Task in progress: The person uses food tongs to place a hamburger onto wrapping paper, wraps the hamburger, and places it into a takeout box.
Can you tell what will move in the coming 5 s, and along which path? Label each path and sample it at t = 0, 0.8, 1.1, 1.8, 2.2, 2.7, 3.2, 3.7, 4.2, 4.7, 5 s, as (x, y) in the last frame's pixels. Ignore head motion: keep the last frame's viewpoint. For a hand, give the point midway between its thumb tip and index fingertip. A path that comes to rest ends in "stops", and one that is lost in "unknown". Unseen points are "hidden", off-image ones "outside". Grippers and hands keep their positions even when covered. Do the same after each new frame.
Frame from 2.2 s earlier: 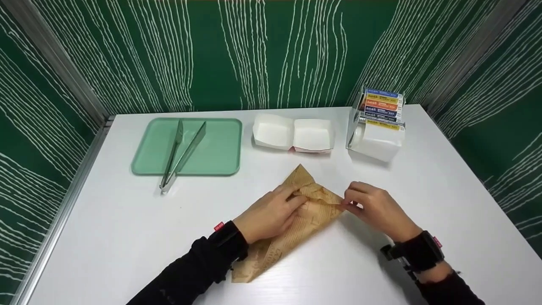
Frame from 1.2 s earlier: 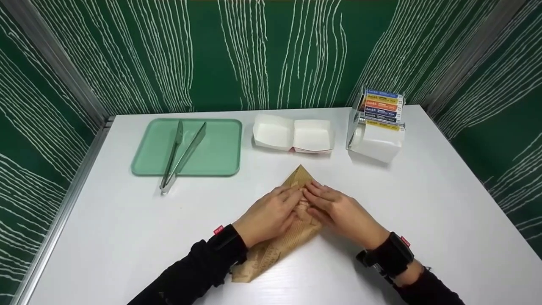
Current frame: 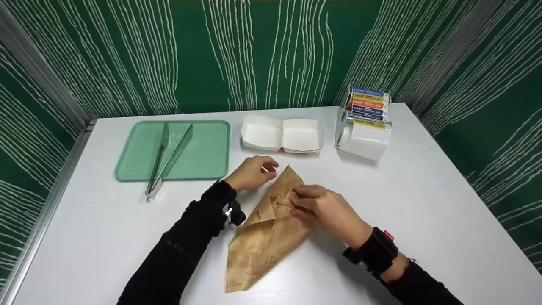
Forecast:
left hand: (289, 170) (290, 172) (288, 171) (291, 172) (290, 173) (295, 181) (304, 199) (302, 202) (300, 204) (300, 201) (295, 198)
right hand: (302, 205) (303, 209) (305, 211) (310, 211) (310, 212) (310, 210) (311, 209) (332, 199) (335, 201) (311, 201) (307, 202)

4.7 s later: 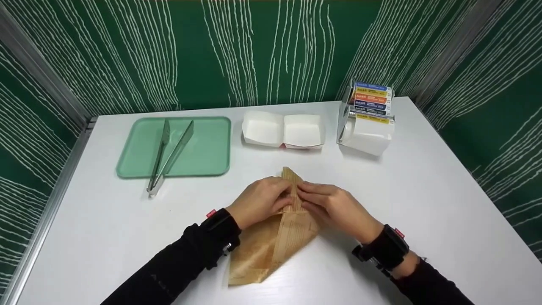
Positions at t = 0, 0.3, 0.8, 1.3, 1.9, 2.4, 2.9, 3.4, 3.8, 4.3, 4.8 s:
hamburger in brown wrapping paper: (288, 219) (286, 218) (281, 215) (279, 215) (281, 213) (289, 210) (288, 209) (289, 205) (292, 202) stops
left hand: (301, 197) (296, 194) (262, 205) (243, 251) (256, 232) (286, 204) (296, 200) (290, 199) (295, 187) (301, 179) (300, 179)
right hand: (312, 197) (309, 199) (307, 195) (307, 195) (307, 195) (307, 195) (306, 205) (306, 225) (310, 230) (312, 214) (315, 195)

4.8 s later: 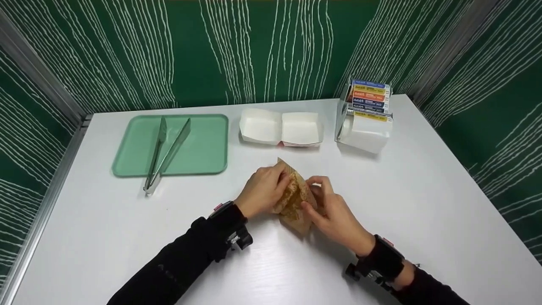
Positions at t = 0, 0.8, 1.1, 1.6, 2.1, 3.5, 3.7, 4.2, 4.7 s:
hamburger in brown wrapping paper: (292, 200) (288, 201) (286, 201) (284, 200) (281, 200) stops
left hand: (298, 177) (299, 179) (288, 185) (265, 203) (256, 201) (259, 184) (278, 185) (289, 188) (291, 187)
right hand: (313, 193) (303, 199) (302, 201) (301, 206) (300, 211) (299, 204) (295, 201) (300, 191) (299, 188)

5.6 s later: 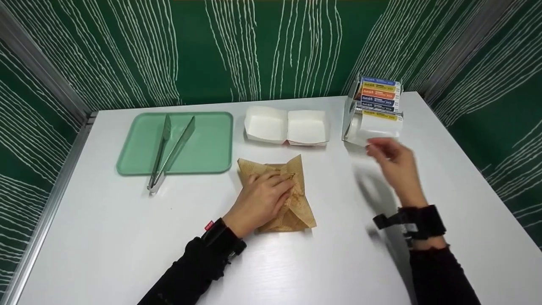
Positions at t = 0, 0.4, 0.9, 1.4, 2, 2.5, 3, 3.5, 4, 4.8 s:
yellow sticker label: (382, 116) (382, 116) (382, 116) (382, 116) (376, 113) (374, 110) (374, 113) (373, 116) (373, 114) (366, 112)
right hand: (377, 143) (414, 123) (410, 120) (408, 119) (407, 117) (408, 111) (411, 109) (403, 123) (404, 114) (390, 110)

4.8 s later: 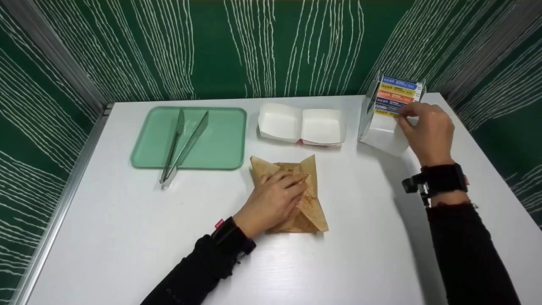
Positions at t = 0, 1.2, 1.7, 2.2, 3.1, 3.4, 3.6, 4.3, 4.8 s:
yellow sticker label: (388, 114) (343, 154) (321, 166) (313, 172) (308, 177) stops
right hand: (412, 112) (348, 153) (326, 166) (322, 172) (325, 175) (325, 177) (324, 179) (321, 183) (320, 187)

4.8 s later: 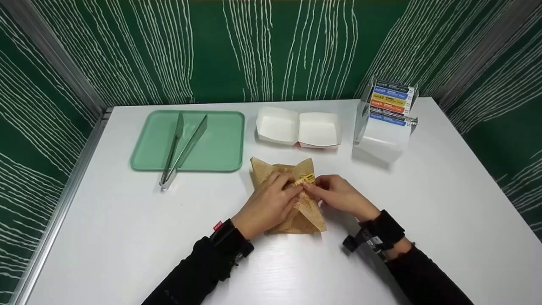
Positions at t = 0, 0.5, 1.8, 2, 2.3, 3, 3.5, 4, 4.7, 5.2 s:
hamburger in brown wrapping paper: (291, 198) (296, 198) (313, 198) (317, 199) (325, 199) (336, 200) (346, 200) (351, 199) (353, 188) (353, 174)
white clamshell takeout box: (298, 129) (298, 129) (298, 129) (298, 129) (299, 128) (283, 126) (278, 143) (271, 161) (284, 177) (285, 178)
yellow sticker label: (305, 180) (309, 177) (333, 178) (338, 179) (345, 180) (357, 180) (366, 179) (372, 176) (379, 172) (383, 162)
left hand: (313, 190) (312, 192) (300, 167) (285, 151) (277, 143) (284, 158) (296, 176) (310, 197) (322, 220) (319, 201)
right hand: (317, 188) (319, 183) (333, 182) (337, 182) (343, 181) (356, 181) (365, 179) (369, 177) (379, 167) (381, 155)

